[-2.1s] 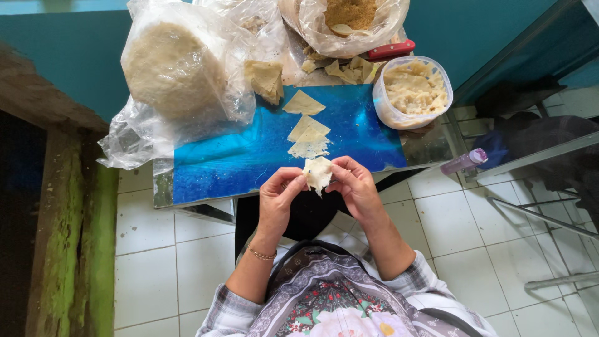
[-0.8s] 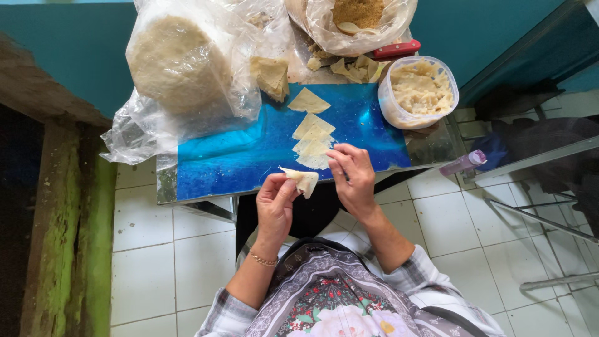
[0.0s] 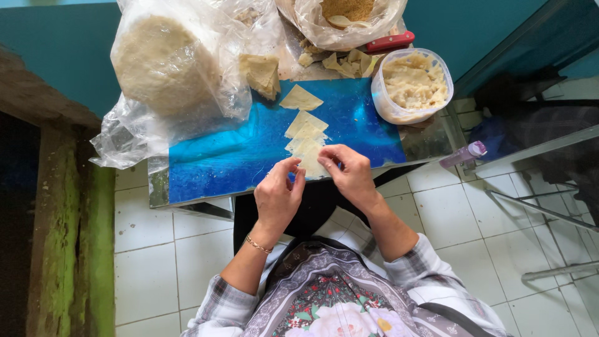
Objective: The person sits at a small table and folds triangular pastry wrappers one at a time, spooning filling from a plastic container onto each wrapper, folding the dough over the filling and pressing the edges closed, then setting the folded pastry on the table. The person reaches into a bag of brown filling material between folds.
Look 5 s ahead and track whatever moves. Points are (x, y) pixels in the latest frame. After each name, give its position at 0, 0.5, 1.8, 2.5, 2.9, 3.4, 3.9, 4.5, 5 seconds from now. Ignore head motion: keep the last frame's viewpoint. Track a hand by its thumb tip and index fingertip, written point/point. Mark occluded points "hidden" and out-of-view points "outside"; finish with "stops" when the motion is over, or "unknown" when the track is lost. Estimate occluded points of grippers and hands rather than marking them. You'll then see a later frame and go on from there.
triangular pastry wrapper: (300, 98) (300, 98) (303, 97) (325, 116) (329, 93) (301, 107) (308, 119) (306, 116) (305, 116)
left hand: (302, 171)/(296, 162) (297, 170)/(299, 167) (281, 98)/(285, 93) (315, 111)/(316, 104) (307, 124)/(289, 110) (303, 124)/(298, 121) (301, 132)/(299, 115) (295, 128)/(296, 123) (292, 127)/(291, 127)
right hand: (322, 158)/(323, 154) (341, 140)/(347, 122) (403, 119)/(407, 107) (321, 119)/(343, 93) (336, 90)/(343, 64) (305, 111)/(298, 84) (318, 116)/(300, 89) (323, 114)/(309, 98) (326, 112)/(321, 85)

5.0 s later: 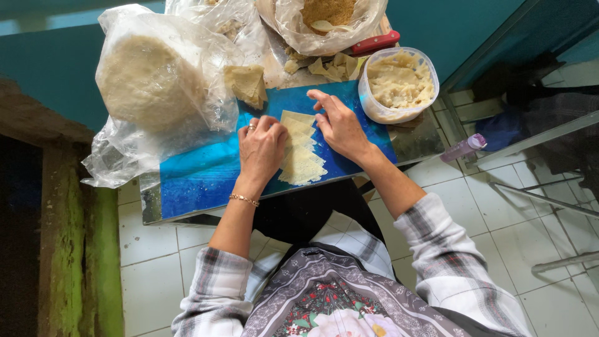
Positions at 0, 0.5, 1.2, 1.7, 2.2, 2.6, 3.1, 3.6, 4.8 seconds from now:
left hand: (285, 133)/(284, 134) (285, 166)/(288, 157) (302, 178)/(296, 173) (289, 144)/(291, 136) (290, 140)/(290, 137) (289, 142)/(289, 137) (290, 144)/(291, 138) (292, 144)/(293, 136) (292, 154)/(287, 134)
right hand: (318, 116)/(310, 90) (329, 150)/(299, 143) (326, 125)/(293, 130) (330, 122)/(296, 126) (390, 112)/(388, 103) (393, 117)/(396, 106) (306, 122)/(296, 112) (306, 120)/(296, 107) (336, 147)/(324, 138)

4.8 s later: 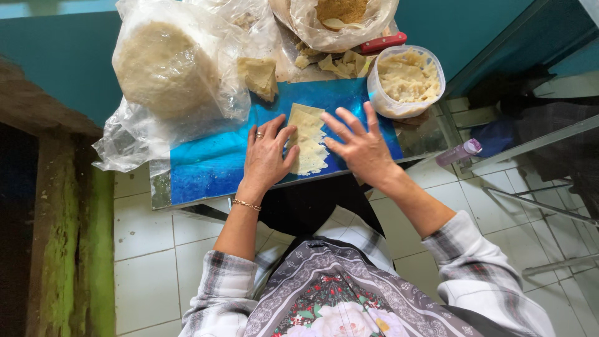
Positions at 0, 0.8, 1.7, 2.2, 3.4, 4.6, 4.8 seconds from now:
small pale plastic spoon: (334, 22) (334, 22) (334, 22) (334, 22) (340, 30) (313, 153) (313, 150)
left hand: (297, 149)/(292, 129) (288, 147)/(292, 127) (285, 142)/(290, 126) (289, 169)/(292, 158) (273, 180)/(273, 168) (288, 173)/(291, 159) (291, 172)/(299, 154)
right hand: (340, 145)/(328, 135) (322, 137)/(306, 128) (314, 108)/(305, 97) (337, 136)/(323, 134) (360, 32)/(367, 27) (334, 143)/(332, 145) (328, 149)/(327, 147)

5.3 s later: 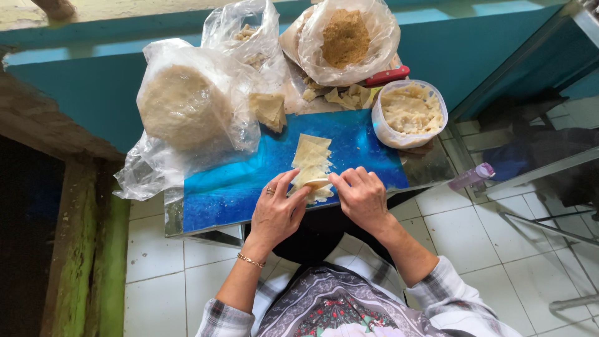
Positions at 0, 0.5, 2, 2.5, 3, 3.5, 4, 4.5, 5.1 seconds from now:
small pale plastic spoon: (317, 183) (316, 184) (346, 62) stops
triangular pastry wrapper: (318, 194) (318, 194) (318, 194) (318, 194) (313, 194) (310, 189) (309, 181) (309, 186) (314, 196)
left hand: (302, 202)/(307, 188) (294, 197)/(298, 182) (295, 195)/(288, 187) (295, 195)/(290, 193) (308, 201)/(302, 191) (305, 196)/(307, 193) (309, 186)/(304, 186) (300, 178)/(297, 177) (296, 177)/(297, 171)
right hand: (338, 186)/(331, 175) (343, 190)/(331, 178) (340, 189)/(343, 184) (328, 195)/(333, 193) (321, 199)/(323, 185) (316, 202)/(313, 188) (314, 188)/(318, 184) (311, 189)/(313, 186) (320, 203)/(320, 201)

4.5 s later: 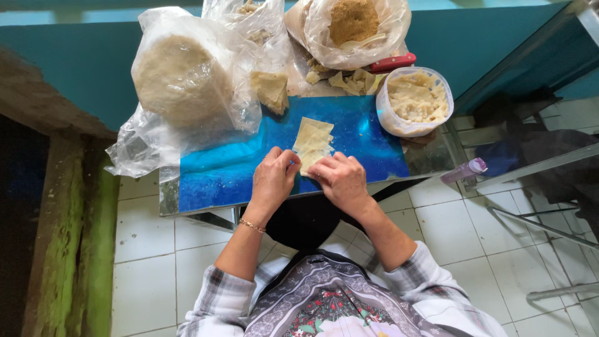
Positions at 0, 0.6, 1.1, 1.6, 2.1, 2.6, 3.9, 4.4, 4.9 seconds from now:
triangular pastry wrapper: (308, 171) (313, 181) (311, 179) (313, 180) (312, 184) (312, 187) (298, 186) hidden hidden
left hand: (298, 164)/(295, 163) (294, 163)/(295, 156) (310, 185)/(305, 185) (312, 189)/(308, 188) (308, 194)/(306, 190) (309, 196)/(306, 191) (299, 182)/(305, 190) (290, 183)/(291, 181) (291, 192)/(291, 187)
right hand: (309, 175)/(311, 173) (317, 190)/(318, 188) (317, 186)/(320, 182) (317, 186)/(319, 183) (317, 190)/(319, 187) (316, 195)/(319, 188) (302, 191)/(297, 179) outside (411, 112)/(413, 107)

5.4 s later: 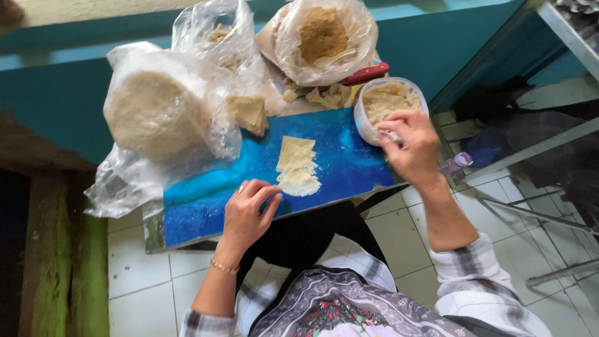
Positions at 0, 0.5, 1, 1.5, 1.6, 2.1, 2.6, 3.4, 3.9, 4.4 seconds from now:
small pale plastic spoon: (325, 62) (325, 62) (325, 62) (312, 60) (313, 59) (323, 43) (309, 61) (304, 155) (306, 177) (310, 164)
left hand: (279, 196)/(278, 193) (286, 186)/(289, 182) (283, 191)/(282, 186) (285, 194)/(286, 189) (285, 192)/(285, 189) (279, 189)/(280, 185) (279, 192)/(279, 188) (275, 181)/(277, 175) (296, 190)/(301, 178) (282, 189)/(285, 179)
right hand: (376, 138)/(373, 130) (325, 179)/(308, 166) (342, 51)/(345, 45) (331, 60)/(331, 56) (329, 57)/(332, 56) (344, 47)/(341, 54) (323, 55)/(325, 57) (325, 141)/(324, 144) (321, 172)/(322, 171) (333, 160)/(333, 161)

